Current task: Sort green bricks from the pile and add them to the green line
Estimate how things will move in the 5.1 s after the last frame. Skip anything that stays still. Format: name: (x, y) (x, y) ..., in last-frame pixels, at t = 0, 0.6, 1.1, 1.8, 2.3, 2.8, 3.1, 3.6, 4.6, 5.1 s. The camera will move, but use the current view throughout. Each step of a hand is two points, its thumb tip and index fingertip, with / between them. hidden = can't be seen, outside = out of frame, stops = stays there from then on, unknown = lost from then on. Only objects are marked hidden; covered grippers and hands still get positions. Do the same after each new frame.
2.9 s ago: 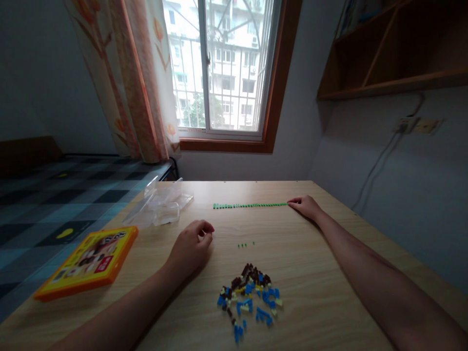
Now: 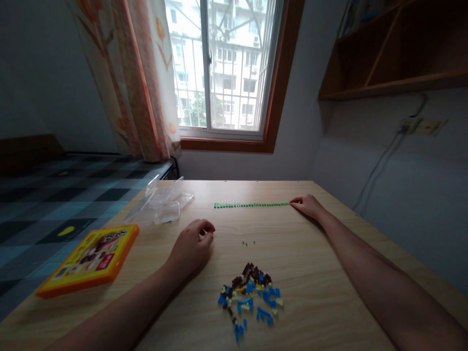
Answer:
tiny green brick: (244, 244) (244, 244) (244, 244) (243, 243) (294, 201) (293, 203) stops
right hand: (292, 204)/(290, 204) (292, 204)/(290, 203) (266, 209)/(264, 210) (245, 240)/(242, 242) (296, 201)/(294, 202) (295, 204)/(293, 203) (293, 205)/(291, 205) (294, 202)/(293, 201) (250, 242)/(246, 244) (248, 244)/(243, 246)

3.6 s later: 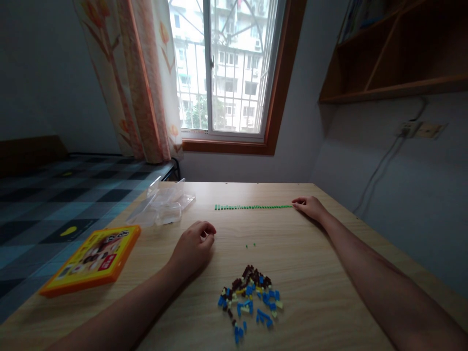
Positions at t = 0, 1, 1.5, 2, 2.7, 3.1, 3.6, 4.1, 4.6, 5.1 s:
tiny green brick: (246, 247) (246, 246) (244, 246) (295, 198) (294, 206) stops
tiny green brick: (254, 245) (254, 245) (254, 245) (254, 245) (254, 245) (254, 245) (254, 245) (254, 245) (254, 244) (298, 200)
right hand: (295, 205)/(293, 203) (251, 244)/(246, 246) (249, 246)/(244, 248) (296, 199)/(295, 200) (296, 208)/(295, 207) (294, 207)/(293, 206) (296, 206)/(294, 205) (264, 242)/(260, 239) (258, 244)/(255, 245) (298, 202)/(298, 203)

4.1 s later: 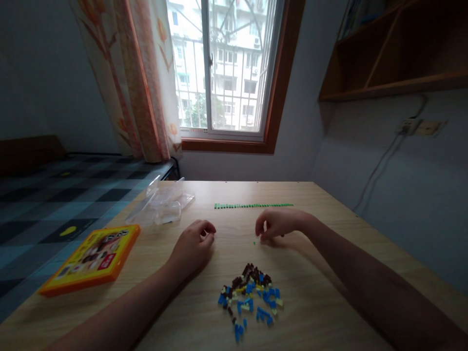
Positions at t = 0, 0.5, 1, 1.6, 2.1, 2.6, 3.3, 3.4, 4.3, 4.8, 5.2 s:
tiny green brick: (254, 243) (253, 242) (297, 199) (295, 203) stops
dark brown brick: hidden hidden hidden hidden hidden hidden hidden hidden (242, 273) (239, 254) (240, 254)
left hand: (210, 236)/(214, 236) (210, 236)/(214, 236) (210, 236)/(214, 236) (211, 235)/(214, 237) (211, 236)/(214, 237) (211, 236)/(214, 237) (224, 253)/(225, 257) (226, 253)/(227, 259) (235, 272)/(216, 274) (232, 252)/(220, 261) (230, 249)/(220, 258)
right hand: (263, 241)/(259, 238) (258, 243)/(254, 244) (298, 200)/(297, 201) (296, 206)/(295, 205) (296, 205)/(295, 205) (295, 205)/(294, 205) (297, 199)/(304, 211) (292, 205)/(301, 217) (245, 271)/(244, 263) (242, 255)/(239, 254) (245, 256)/(241, 257)

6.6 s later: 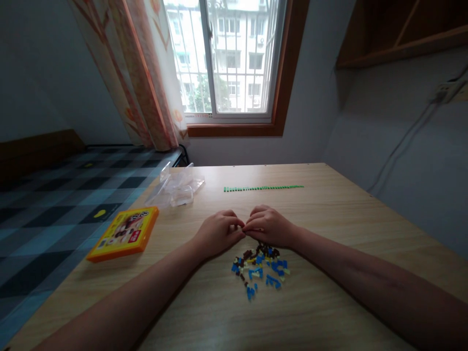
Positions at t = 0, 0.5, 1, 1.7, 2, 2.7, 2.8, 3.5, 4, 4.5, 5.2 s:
dark brown brick: (243, 230) (222, 219) (226, 221) (224, 197) stops
small dark brown brick: hidden (259, 231) (259, 231) (259, 231) (259, 231) (259, 231) (259, 231) (258, 230) (252, 247) (248, 249) (248, 226)
left hand: (242, 234)/(245, 231) (221, 224)/(218, 228) (224, 223)/(226, 225) (219, 202)/(226, 198) (217, 203)/(225, 195) (221, 200)/(225, 198) (221, 199)/(225, 197) (231, 211)/(234, 210) (244, 257)/(234, 248) (241, 254)/(235, 247) (251, 229)/(245, 228)
right hand: (246, 234)/(245, 235) (259, 212)/(255, 214) (260, 209)/(258, 211) (259, 211)/(257, 214) (259, 211)/(257, 214) (259, 211)/(257, 214) (259, 211)/(257, 213) (259, 230)/(256, 227) (254, 253)/(252, 250) (251, 251)/(251, 252) (249, 227)/(250, 229)

